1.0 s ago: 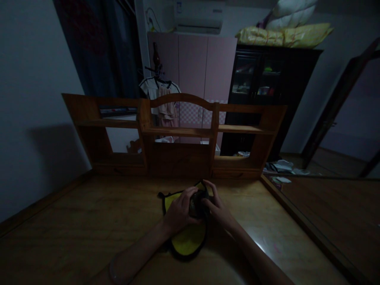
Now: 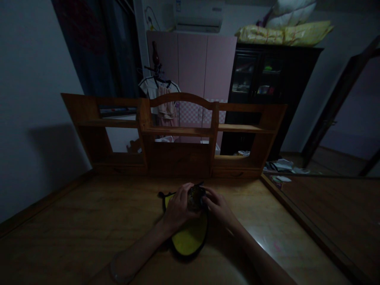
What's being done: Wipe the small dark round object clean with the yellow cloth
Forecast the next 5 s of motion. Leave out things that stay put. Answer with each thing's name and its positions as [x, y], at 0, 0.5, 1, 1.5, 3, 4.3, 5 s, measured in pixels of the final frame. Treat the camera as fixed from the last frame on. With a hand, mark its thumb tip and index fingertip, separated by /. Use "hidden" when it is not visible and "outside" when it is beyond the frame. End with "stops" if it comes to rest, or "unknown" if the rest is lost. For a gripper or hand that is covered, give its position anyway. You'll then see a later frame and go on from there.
small dark round glass object: [195, 199] [196, 203] [197, 203] [197, 204] [200, 210] stops
yellow cloth with dark trim: [188, 226] [187, 227] [186, 228] [185, 227] [185, 230] [183, 226] [182, 233]
left hand: [199, 208]/[194, 186] [198, 213]/[198, 190] [199, 213]/[198, 190] [200, 213]/[199, 191] [204, 225]/[204, 197] [198, 218]/[204, 197] [199, 222]/[202, 196]
right hand: [205, 198]/[201, 188] [204, 199]/[199, 190] [203, 199]/[199, 193] [202, 199]/[198, 195] [205, 211]/[198, 198] [204, 206]/[198, 198] [208, 219]/[199, 202]

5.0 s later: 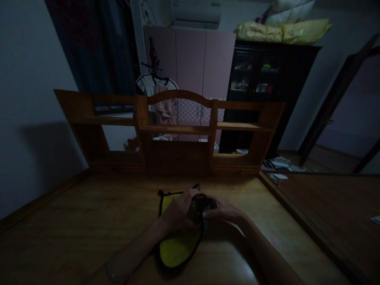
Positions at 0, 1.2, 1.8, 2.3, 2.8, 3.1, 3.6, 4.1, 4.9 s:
small dark round glass object: [198, 207] [197, 202] [197, 201] [197, 200] [194, 202] [195, 200] stops
yellow cloth with dark trim: [180, 231] [181, 220] [182, 220] [181, 220] [176, 221] [176, 224] [182, 222] [182, 225] [181, 225]
left hand: [198, 219]/[201, 194] [193, 202]/[200, 193] [193, 199]/[200, 192] [193, 201]/[200, 191] [194, 212]/[198, 192] [196, 213]/[198, 190] [199, 206]/[193, 184] stops
right hand: [206, 217]/[197, 200] [199, 200]/[196, 196] [200, 199]/[196, 194] [200, 198]/[198, 197] [197, 201]/[194, 196] [200, 194]/[195, 190] [214, 181]/[199, 187] [215, 186]/[208, 195] [202, 212]/[206, 215]

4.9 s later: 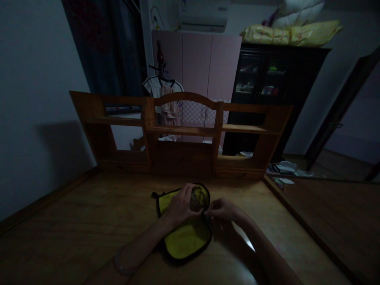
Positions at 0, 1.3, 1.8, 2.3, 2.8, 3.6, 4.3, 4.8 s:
small dark round glass object: [198, 199] [201, 206] [201, 206] [201, 205] [202, 205] [200, 202] [199, 200] [200, 198]
left hand: [201, 209]/[198, 188] [204, 217]/[208, 195] [201, 217]/[208, 194] [202, 215]/[209, 191] [203, 215]/[211, 192] [204, 214]/[204, 188] [203, 211]/[202, 188] [203, 207]/[199, 186]
right hand: [207, 213]/[210, 217] [205, 207]/[201, 198] [203, 204]/[201, 202] [209, 199]/[205, 198] unknown

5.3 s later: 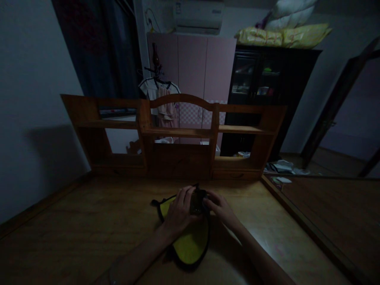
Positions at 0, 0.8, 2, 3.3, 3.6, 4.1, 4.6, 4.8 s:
left hand: [200, 211]/[197, 189] [202, 210]/[195, 190] [200, 217]/[205, 192] [198, 219]/[203, 191] [199, 218]/[202, 191] [199, 215]/[201, 190] [203, 216]/[203, 196] [201, 215]/[203, 196]

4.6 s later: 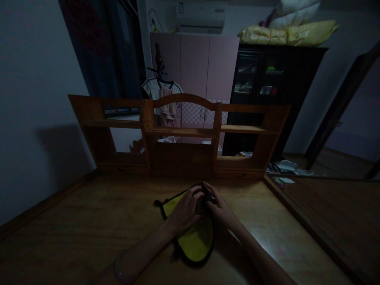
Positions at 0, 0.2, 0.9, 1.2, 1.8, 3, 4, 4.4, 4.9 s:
right hand: [209, 203]/[205, 184] [208, 201]/[203, 187] [206, 198]/[203, 193] [205, 199]/[202, 193] [205, 201]/[202, 193] [207, 201]/[202, 194] [206, 201]/[203, 196] stops

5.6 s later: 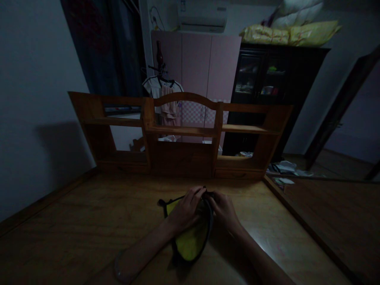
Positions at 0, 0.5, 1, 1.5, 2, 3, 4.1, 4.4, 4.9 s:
small dark round glass object: [201, 206] [204, 209] [204, 208] [199, 200] [196, 202] [195, 196] [194, 194] [194, 193] [200, 200]
yellow cloth with dark trim: [190, 227] [190, 229] [196, 227] [198, 224] [198, 227] [195, 221] [197, 221] [196, 220] [198, 225]
left hand: [202, 212]/[206, 190] [197, 210]/[210, 198] [207, 221]/[210, 192] [204, 213]/[201, 187] [196, 202]/[199, 186] [194, 200]/[197, 184] [192, 198]/[195, 181] [192, 196]/[194, 181] [205, 211]/[200, 187]
right hand: [209, 197]/[205, 197] [206, 200]/[203, 195] [211, 200]/[206, 193] [212, 193]/[210, 190] [201, 204]/[197, 196] [202, 222]/[195, 201] [204, 205]/[194, 198] [203, 204]/[196, 191] [205, 197]/[205, 187]

